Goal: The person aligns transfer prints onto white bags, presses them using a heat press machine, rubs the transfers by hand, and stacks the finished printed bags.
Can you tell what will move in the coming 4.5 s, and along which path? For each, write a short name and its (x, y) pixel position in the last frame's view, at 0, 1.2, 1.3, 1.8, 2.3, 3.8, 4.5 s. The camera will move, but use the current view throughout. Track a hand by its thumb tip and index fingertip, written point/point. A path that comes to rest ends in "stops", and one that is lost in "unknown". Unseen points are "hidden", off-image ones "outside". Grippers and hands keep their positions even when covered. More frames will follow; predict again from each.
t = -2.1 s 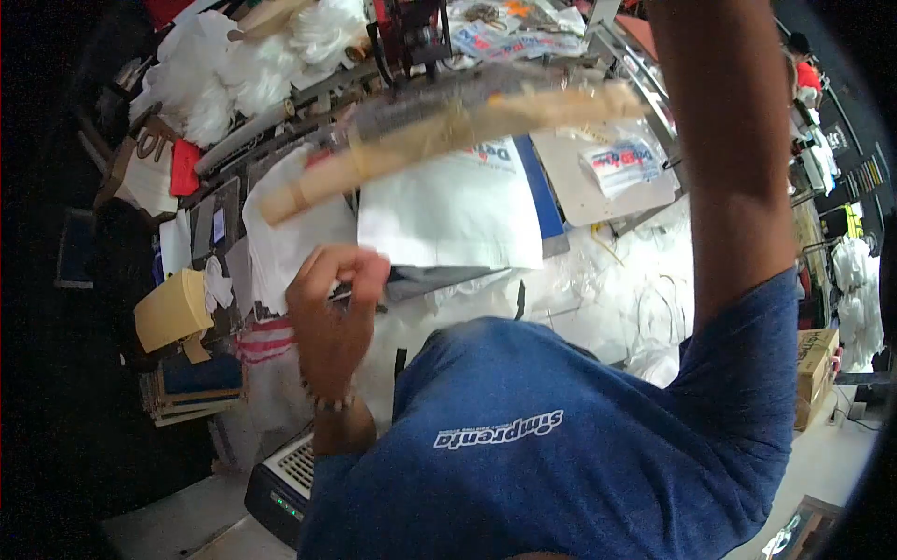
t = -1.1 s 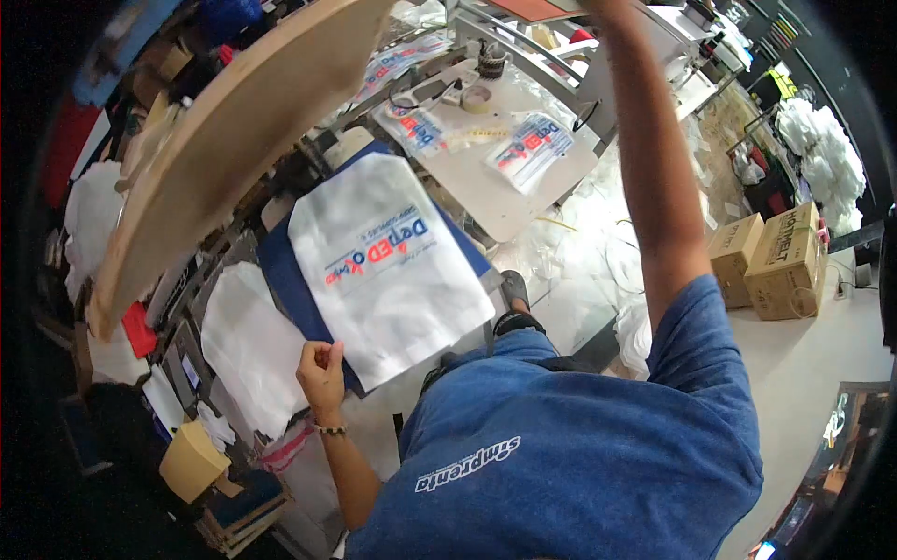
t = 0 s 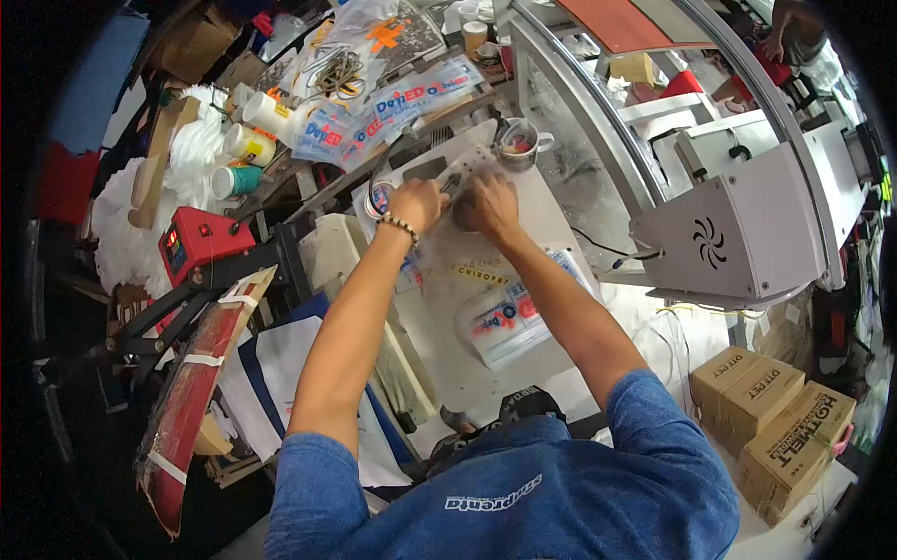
left hand: (441, 195)/(430, 194) (471, 428)/(473, 406) (466, 447)/(468, 430) (398, 508)/(393, 496) (376, 517)/(371, 507) (309, 432)/(308, 435) (300, 418)/(286, 411)
right hand: (466, 200)/(472, 183) (447, 352)/(439, 342) (435, 395)/(427, 386) (313, 436)/(296, 411) (310, 418)/(300, 388) (351, 377)/(352, 361) (328, 385)/(310, 368)

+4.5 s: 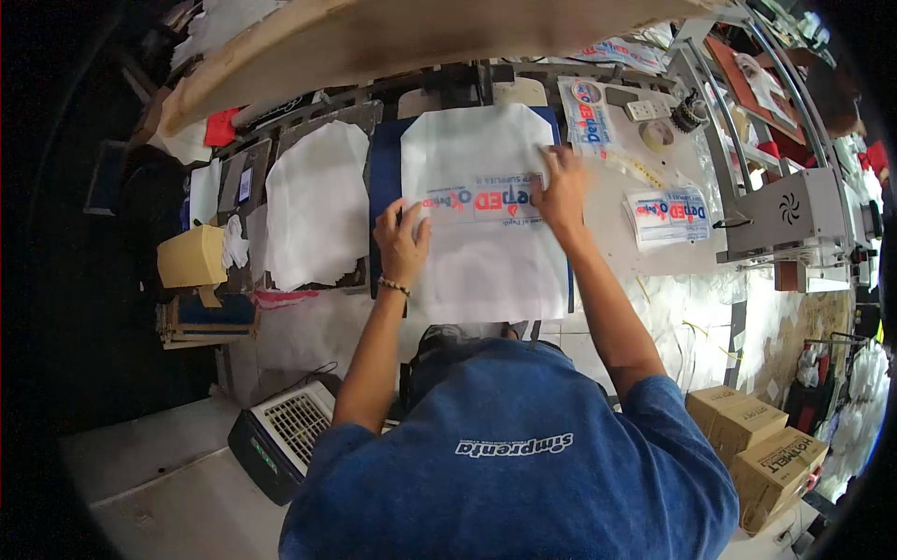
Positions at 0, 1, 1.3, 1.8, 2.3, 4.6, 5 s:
white bag with DepED logo: (484, 210) (484, 210) (484, 210) (484, 210) (484, 210) (484, 210) (478, 51)
heat press upper platen with handle: (413, 35) (426, 60) (476, 221) (454, 236) (479, 211) hidden (473, 23)
right hand: (531, 175)/(536, 145) (454, 324)/(455, 303) (392, 379)/(396, 358) (381, 405)/(392, 381) (417, 340)/(450, 334) unknown

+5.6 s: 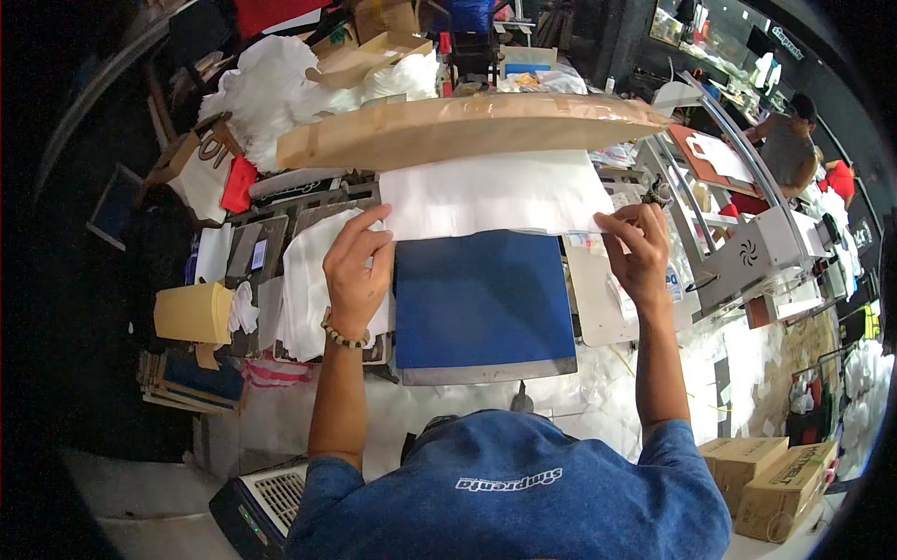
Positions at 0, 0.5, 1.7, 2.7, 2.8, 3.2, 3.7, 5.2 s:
white bag with DepED logo: (493, 193) (491, 208) (483, 285) stops
small white wiping cloth: (242, 308) (242, 308) (242, 308) (239, 302) (243, 302) (327, 318) (436, 277) (483, 251)
left hand: (386, 236)/(385, 234) (390, 256)/(389, 254) (440, 336)/(436, 323) (249, 318)/(247, 296) (249, 316)/(248, 303) (318, 328)/(315, 316) (436, 280)/(443, 266) (499, 257)/(492, 255)
right hand: (607, 225)/(601, 215) (597, 249)/(590, 239) (535, 312)/(540, 289) (481, 295)/(473, 278) (477, 295)/(471, 278) (372, 300)/(378, 288) (485, 311)/(489, 311) (538, 308)/(553, 277)

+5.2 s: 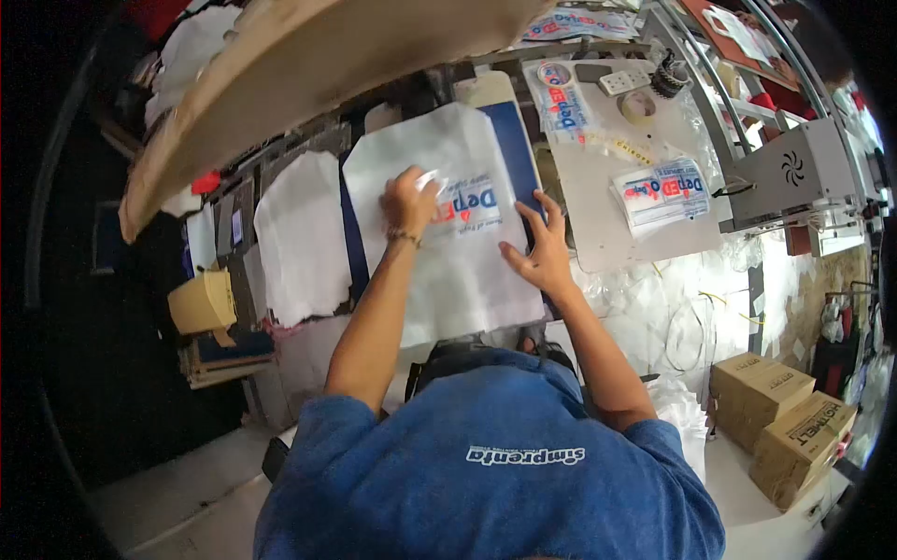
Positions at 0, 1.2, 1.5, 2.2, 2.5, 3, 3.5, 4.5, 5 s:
small white wiping cloth: (423, 185) (458, 232) (465, 189) (475, 169) (496, 210) (435, 190) (451, 192) (463, 219) (144, 291)
left hand: (456, 180)/(448, 178) (453, 231)/(447, 219) (454, 205)/(445, 199) (465, 183)/(457, 178) (466, 203)/(459, 195) (446, 181)/(445, 175) (474, 192)/(476, 191) (478, 195)/(475, 198) (139, 268)/(136, 248)

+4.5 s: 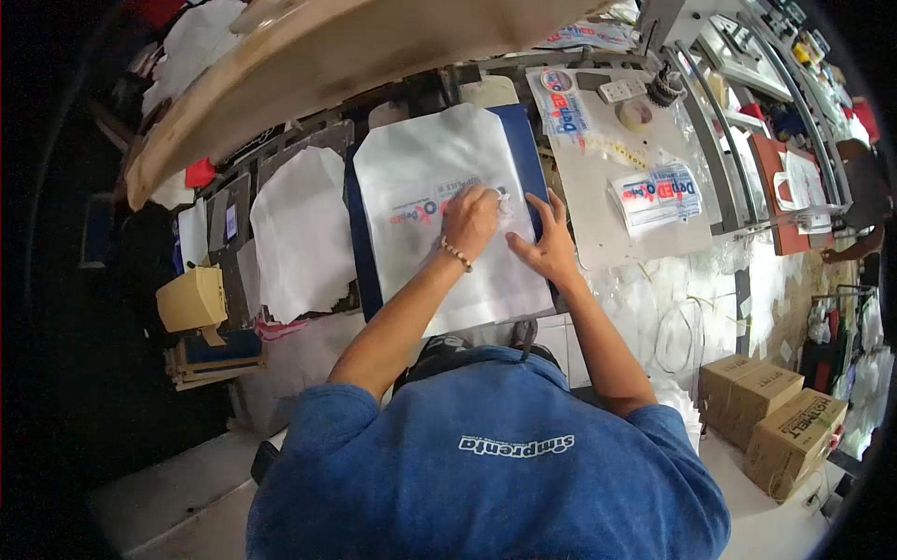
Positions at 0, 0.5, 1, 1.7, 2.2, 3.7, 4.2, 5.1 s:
small white wiping cloth: (491, 203) (143, 268) (294, 214) (456, 184) (453, 173) (449, 172) (495, 218) (449, 205)
left hand: (485, 191)/(483, 194) (138, 244)/(136, 223) unknown

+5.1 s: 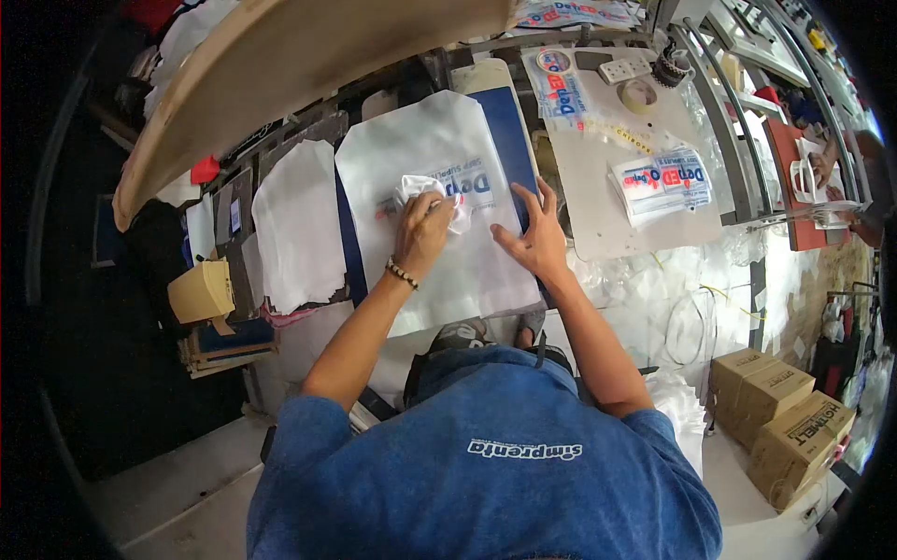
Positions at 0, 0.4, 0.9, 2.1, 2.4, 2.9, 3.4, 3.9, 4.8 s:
white bag with DepED logo: (435, 207) (435, 207) (435, 207) (435, 207) (435, 207) (435, 207) (435, 207) (435, 207) (709, 480)
small white wiping cloth: (428, 199) (429, 175) (438, 197) (126, 230) (212, 264) (233, 263) stops
left hand: (448, 203)/(451, 195) (450, 168)/(450, 171) (455, 182)/(452, 186) (91, 275)/(80, 266) (230, 297)/(212, 291) (368, 215)/(368, 207) (469, 158)/(469, 153) (385, 397)/(381, 391) (392, 337)/(391, 333)
right hand: (497, 226)/(519, 181) (497, 226)/(519, 183) (498, 226)/(518, 183) (497, 226)/(518, 185) (502, 230)/(519, 188) (498, 222)/(517, 180) (509, 255)/(527, 224) (502, 232)/(525, 218) (673, 484)/(679, 494)

